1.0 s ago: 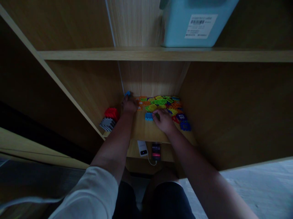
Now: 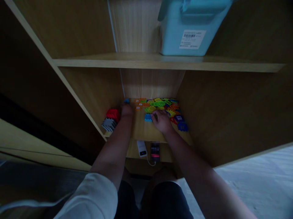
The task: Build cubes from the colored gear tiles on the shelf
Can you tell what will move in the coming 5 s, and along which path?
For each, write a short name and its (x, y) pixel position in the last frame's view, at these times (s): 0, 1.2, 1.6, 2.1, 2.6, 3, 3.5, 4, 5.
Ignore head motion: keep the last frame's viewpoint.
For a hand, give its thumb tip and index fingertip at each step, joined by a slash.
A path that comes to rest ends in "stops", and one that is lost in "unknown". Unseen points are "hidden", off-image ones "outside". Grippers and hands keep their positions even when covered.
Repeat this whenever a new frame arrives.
light blue gear tile: (127, 101) hidden (137, 112) (143, 107) (149, 113) (149, 114) stops
right hand: (152, 115)/(153, 116) (152, 115)/(152, 117) (152, 115)/(152, 116) (152, 115)/(150, 111) (152, 115)/(149, 113) (150, 116)/(149, 111) (151, 116)/(150, 115) stops

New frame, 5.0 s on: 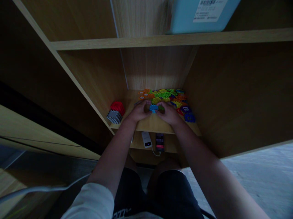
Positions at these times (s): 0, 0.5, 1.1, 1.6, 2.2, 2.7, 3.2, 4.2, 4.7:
light blue gear tile: hidden hidden hidden (141, 106) (143, 99) (155, 105) stops
left hand: (151, 112)/(151, 104) (151, 113)/(151, 104) (151, 112)/(151, 104) (142, 106)/(141, 105) (144, 102)/(144, 101) (153, 106)/(153, 104) (155, 106)/(154, 105) (153, 106)/(154, 105) (152, 109)/(150, 99)
right hand: (156, 111)/(156, 106) (157, 111)/(156, 106) (156, 111)/(156, 106) (157, 108)/(157, 105) stops

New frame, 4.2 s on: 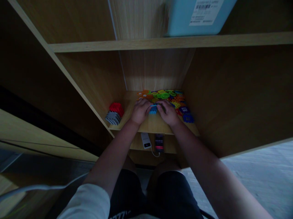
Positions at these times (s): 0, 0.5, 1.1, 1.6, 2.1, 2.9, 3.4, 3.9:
left hand: (152, 107)/(153, 106) (151, 110)/(149, 100) (154, 115)/(151, 104) stops
right hand: (158, 106)/(155, 104) (156, 108)/(156, 105) (156, 111)/(155, 108) stops

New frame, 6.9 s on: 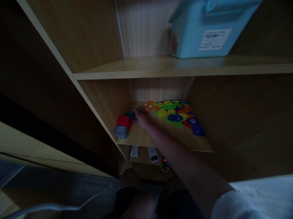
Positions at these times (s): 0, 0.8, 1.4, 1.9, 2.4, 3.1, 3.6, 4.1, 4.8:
light blue gear tile cube: (130, 116) (148, 121) (153, 123) stops
light blue gear tile: hidden hidden hidden hidden (169, 110) (156, 120) (155, 118) (160, 123) (158, 119)
right hand: (132, 120)/(132, 112) (150, 126)/(151, 116) (176, 112)/(177, 110) (179, 105)/(180, 106) (173, 110)/(176, 105) (160, 121)/(155, 117) (160, 120)/(157, 119) (164, 126)/(159, 122) (159, 122)/(158, 119)

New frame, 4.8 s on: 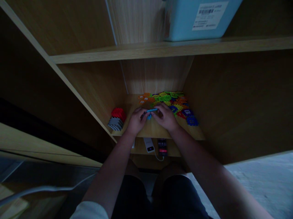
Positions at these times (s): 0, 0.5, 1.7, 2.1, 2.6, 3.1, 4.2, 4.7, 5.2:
left hand: (149, 113)/(149, 114) (148, 113)/(147, 113) (140, 116)/(142, 110) (141, 117)/(142, 111) (142, 118)/(143, 112) (143, 117)/(143, 112) (140, 117)/(141, 111) (140, 117)/(141, 111) (143, 118)/(143, 111)
right hand: (153, 113)/(153, 110) (153, 113)/(152, 112) (149, 116)/(151, 113) (151, 116)/(152, 113) (150, 117)/(151, 114) (150, 117)/(151, 114) (150, 119)/(151, 112) stops

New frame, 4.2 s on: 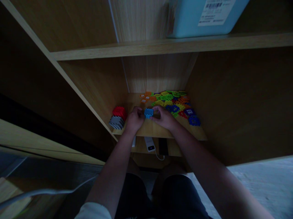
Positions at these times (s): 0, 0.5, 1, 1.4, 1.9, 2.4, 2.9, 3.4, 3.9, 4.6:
light blue gear tile cube: (149, 113) (149, 113) (149, 113) (149, 113) (149, 113) (148, 113) (134, 109) (129, 108) (125, 107) (125, 107)
left hand: (141, 116)/(142, 110) (141, 116)/(142, 110) (144, 117)/(144, 110) (143, 117)/(143, 110) (142, 116)/(143, 110) (147, 135)/(148, 132) (149, 190)/(150, 190) (156, 192)/(157, 184) (157, 193)/(158, 186) (164, 169)/(167, 170)
right hand: (151, 118)/(152, 111) (151, 118)/(152, 111) (151, 118)/(152, 111) (151, 118)/(152, 111) (151, 117)/(152, 110) (150, 119)/(151, 109) (136, 114)/(137, 104) unknown

